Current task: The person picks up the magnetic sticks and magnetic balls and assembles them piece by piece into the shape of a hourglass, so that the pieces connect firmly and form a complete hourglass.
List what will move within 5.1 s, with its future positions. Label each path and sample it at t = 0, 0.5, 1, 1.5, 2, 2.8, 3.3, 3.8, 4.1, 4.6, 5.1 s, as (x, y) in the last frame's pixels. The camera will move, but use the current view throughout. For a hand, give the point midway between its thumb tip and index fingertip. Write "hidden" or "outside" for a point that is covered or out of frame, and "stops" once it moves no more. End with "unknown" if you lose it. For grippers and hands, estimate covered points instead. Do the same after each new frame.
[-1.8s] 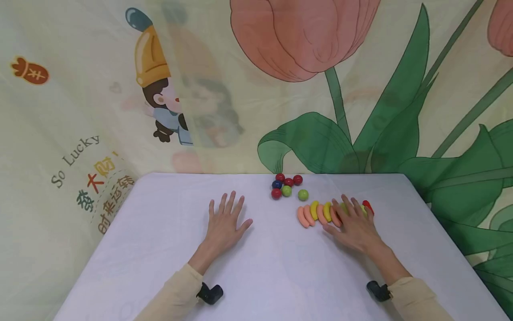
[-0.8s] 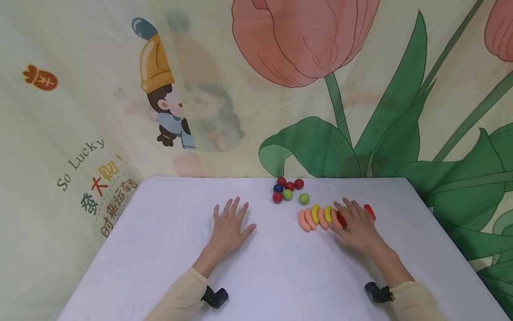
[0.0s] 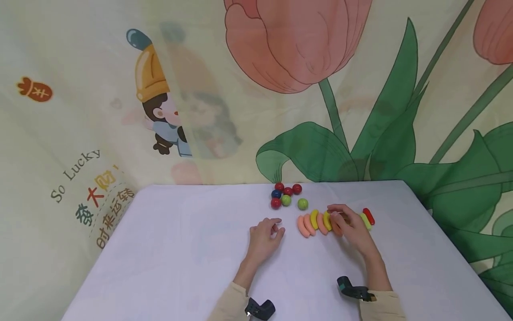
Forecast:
pink curved magnetic stick: (301, 227) (301, 227) (301, 227) (301, 227) (301, 227) (296, 229) (289, 232) (278, 232) (273, 233) (267, 234) (266, 235)
left hand: (282, 227) (293, 227) (300, 223) (298, 223) (299, 223) (295, 223) (290, 224) (279, 223) (273, 223) (267, 225) (268, 226)
right hand: (330, 212) (327, 218) (329, 219) (329, 220) (327, 221) (326, 221) (326, 222) (325, 222) (323, 222) (321, 220) (314, 208)

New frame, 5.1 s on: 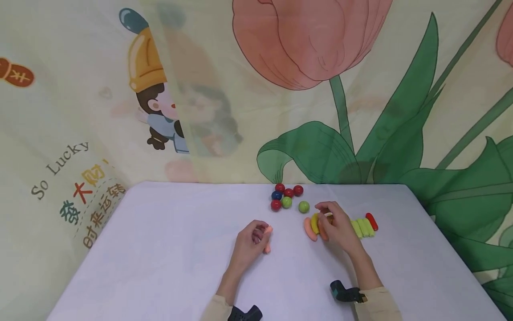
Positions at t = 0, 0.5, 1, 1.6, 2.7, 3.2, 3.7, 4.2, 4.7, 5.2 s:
pink curved magnetic stick: (267, 239) (267, 240) (267, 240) (267, 240) (268, 241) (268, 243) (268, 245) (268, 246) (266, 253) (264, 252)
green magnetic ball: (304, 207) (304, 207) (303, 207) (302, 208) (298, 213) (289, 220) (284, 226) (281, 230) (275, 234) (273, 231)
right hand: (317, 211) (308, 208) (301, 207) (298, 208) (296, 213) (287, 220) (282, 227) (278, 230) (273, 236) (285, 227)

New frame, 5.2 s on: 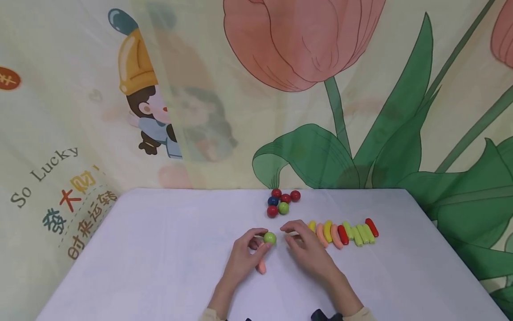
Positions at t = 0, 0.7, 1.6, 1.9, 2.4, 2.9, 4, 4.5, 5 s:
pink curved magnetic stick: (306, 236) (306, 236) (305, 239) (305, 238) (300, 237) (297, 238) (291, 236) (286, 237) (286, 238)
right hand: (282, 234) (302, 231) (301, 236) (300, 235) (298, 235) (295, 237) (290, 238) (287, 239) (285, 241)

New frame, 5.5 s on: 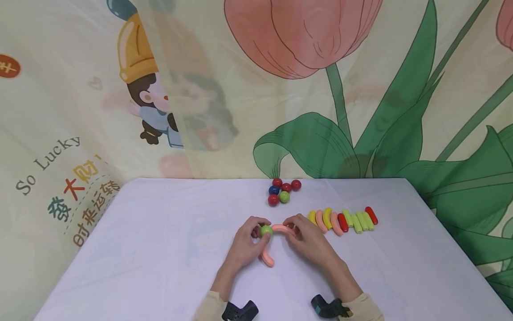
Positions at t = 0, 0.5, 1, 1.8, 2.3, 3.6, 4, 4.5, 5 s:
green magnetic ball: (266, 231) (261, 237) stops
pink curved magnetic stick: (283, 229) (278, 233) stops
red magnetic ball: (273, 200) (273, 200) (273, 200) (273, 200) (273, 200) (271, 201) (271, 202) (272, 205) (281, 211)
right hand: (283, 232) (277, 235) (274, 236) (278, 228) (281, 216) (268, 203) (266, 205) (266, 207) (274, 212)

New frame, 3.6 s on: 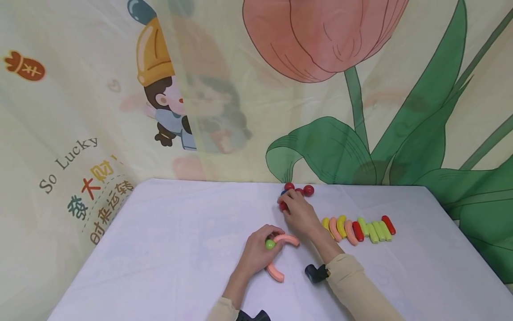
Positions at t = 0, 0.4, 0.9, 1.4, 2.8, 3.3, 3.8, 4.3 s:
red magnetic ball: (283, 206) (283, 207) (284, 210) (294, 217) (307, 233) (305, 232) (304, 232) (301, 234)
right hand: (280, 208) (278, 209) (278, 212) (287, 217) (299, 232) (298, 232) stops

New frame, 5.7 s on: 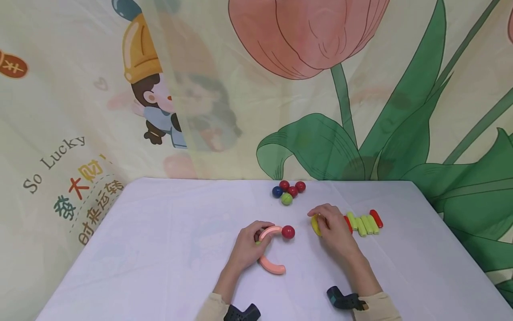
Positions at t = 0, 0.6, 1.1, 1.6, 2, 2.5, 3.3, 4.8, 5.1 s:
red magnetic ball: (289, 232) (288, 232) (287, 230) (284, 227) (281, 220) stops
yellow curved magnetic stick: (316, 226) (312, 228) (302, 229) (300, 227) (301, 224) (299, 225) (292, 232) stops
left hand: (272, 232) (273, 232) (271, 231) (269, 227) (265, 224) (266, 225) (265, 225) (264, 228) (267, 229)
right hand: (311, 219) (308, 224) (300, 229) (298, 229) (298, 226) (296, 227) (292, 231) stops

